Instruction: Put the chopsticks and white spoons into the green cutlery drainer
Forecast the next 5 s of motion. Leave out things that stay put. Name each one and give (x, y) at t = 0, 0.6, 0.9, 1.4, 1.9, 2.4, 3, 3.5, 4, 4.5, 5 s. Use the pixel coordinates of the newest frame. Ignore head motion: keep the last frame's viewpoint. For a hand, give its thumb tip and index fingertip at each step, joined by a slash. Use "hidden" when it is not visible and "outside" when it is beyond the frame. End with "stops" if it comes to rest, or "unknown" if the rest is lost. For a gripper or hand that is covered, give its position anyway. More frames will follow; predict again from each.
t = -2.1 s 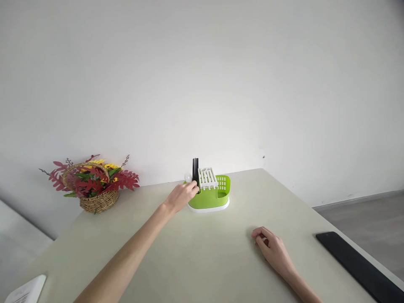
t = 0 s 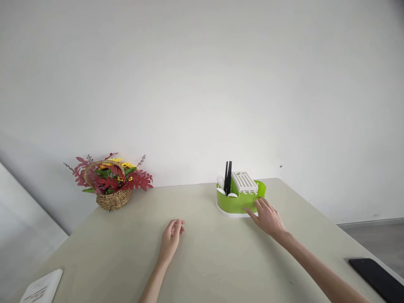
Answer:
green cutlery drainer: (240, 199) (259, 195) stops
bunch of black chopsticks: (228, 180) (247, 177) stops
white spoon: (232, 195) (256, 192) stops
bunch of white spoons: (221, 187) (241, 183) stops
left hand: (182, 220)/(184, 224) (176, 220)/(180, 226) (177, 221)/(181, 227) (181, 224)/(184, 230) (186, 231)/(186, 236) (186, 232)/(188, 234) (186, 233)/(187, 235) (187, 232)/(188, 235) (186, 233)/(188, 234) (186, 233)/(187, 235) (186, 234)/(187, 238)
right hand: (247, 207)/(253, 208) (267, 204)/(274, 203) (270, 226)/(276, 211) (243, 237)/(240, 240) (244, 238)/(241, 241) (243, 238)/(241, 242) (242, 238)/(240, 241) (242, 239)/(240, 241) (243, 238)/(240, 241) (257, 227)/(260, 216) (272, 214)/(276, 201)

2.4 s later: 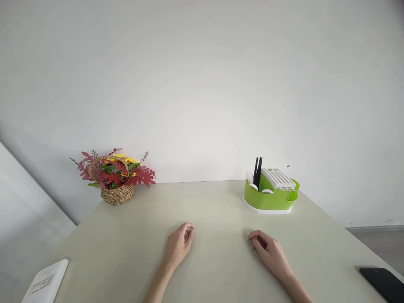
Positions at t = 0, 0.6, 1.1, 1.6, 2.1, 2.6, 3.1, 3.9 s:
green cutlery drainer: (270, 194) (270, 194) (270, 194) (270, 194) (270, 194) (269, 196) (252, 202) (230, 212)
bunch of black chopsticks: (258, 175) (258, 175) (258, 175) (258, 175) (258, 175) (256, 177) (239, 181) (217, 190)
white spoon: (267, 192) (267, 192) (267, 192) (267, 192) (267, 192) (265, 192) (242, 198) (215, 210)
bunch of white spoons: (252, 183) (252, 183) (252, 183) (252, 183) (252, 183) (250, 183) (231, 187) (209, 200)
left hand: (194, 230)/(194, 232) (194, 230)/(194, 233) (194, 230)/(194, 233) (194, 231)/(194, 232) (193, 230)/(194, 233) (193, 232)/(194, 236) (197, 230)/(197, 235) (186, 191)/(186, 194)
right hand: (253, 238)/(249, 241) (252, 238)/(249, 241) (252, 238)/(249, 241) (252, 238)/(248, 240) (266, 227)/(269, 216) (280, 214)/(285, 201) (261, 224)/(266, 206) (252, 259)/(253, 227)

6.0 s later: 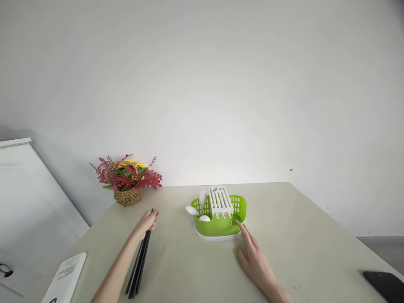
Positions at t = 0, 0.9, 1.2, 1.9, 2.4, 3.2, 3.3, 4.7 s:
bunch of black chopsticks: (141, 259) (156, 256) stops
bunch of white spoons: (199, 209) (199, 209) (199, 209) (203, 199) (203, 200) (201, 202) (200, 204) (161, 256)
left hand: (164, 204)/(157, 214) (179, 216)/(175, 200) (212, 228)/(210, 207) (206, 202)/(207, 188) (206, 203)/(208, 196) (204, 200)/(203, 202) (203, 196)/(200, 200) (177, 229)/(171, 228)

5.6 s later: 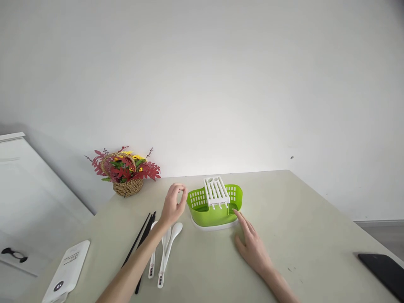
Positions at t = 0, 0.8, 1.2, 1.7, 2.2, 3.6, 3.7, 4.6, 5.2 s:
green cutlery drainer: (214, 207) (200, 194) (170, 190) stops
left hand: (185, 192)/(187, 193) (205, 184)/(204, 172) (170, 180)/(168, 172) (191, 192)/(187, 177) (236, 226)/(239, 224) (234, 226)/(239, 228) stops
right hand: (240, 235)/(235, 212) (240, 234)/(240, 213) (240, 234)/(237, 218) (240, 234)/(235, 222) (236, 237)/(226, 225) (235, 232)/(229, 232) stops

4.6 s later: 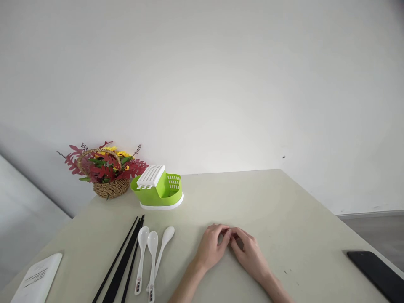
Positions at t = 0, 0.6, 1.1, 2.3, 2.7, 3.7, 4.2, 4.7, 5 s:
bunch of black chopsticks: (124, 261) (124, 261) (124, 261) (124, 261) (124, 261) (113, 269) (111, 269) (110, 270) (108, 263)
left hand: (231, 231)/(235, 233) (231, 231)/(234, 235) (231, 232)/(234, 234) (151, 174)/(150, 169) (131, 183)/(133, 178) (115, 276)/(101, 290) unknown

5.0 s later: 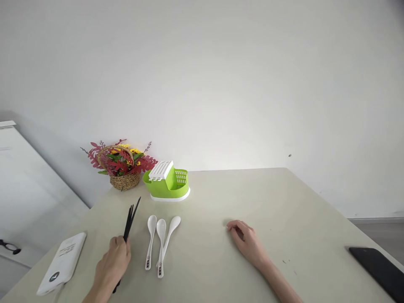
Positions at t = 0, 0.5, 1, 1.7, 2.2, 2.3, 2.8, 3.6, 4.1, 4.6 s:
bunch of black chopsticks: (125, 237) (202, 241) (213, 239) (212, 244) stops
bunch of white spoons: (160, 242) (160, 242) (160, 242) (160, 242) (160, 242) (160, 242) (167, 233) (220, 233) (242, 241) (245, 245)
left hand: (127, 239)/(128, 247) (200, 249)/(203, 247) (203, 251)/(209, 235) (165, 177)/(159, 169) (161, 212)/(146, 202) (164, 228)/(146, 219) (170, 234)/(161, 229) (217, 241)/(218, 240) (231, 250)/(238, 247) (240, 256)/(238, 245)
right hand: (232, 228)/(228, 231) (233, 228)/(229, 230) (233, 226)/(229, 228) (233, 226)/(228, 229) (233, 226)/(228, 228) (232, 227)/(228, 229) (233, 227)/(228, 229) (255, 216)/(251, 215) (268, 218)/(264, 215) (267, 218)/(265, 215)

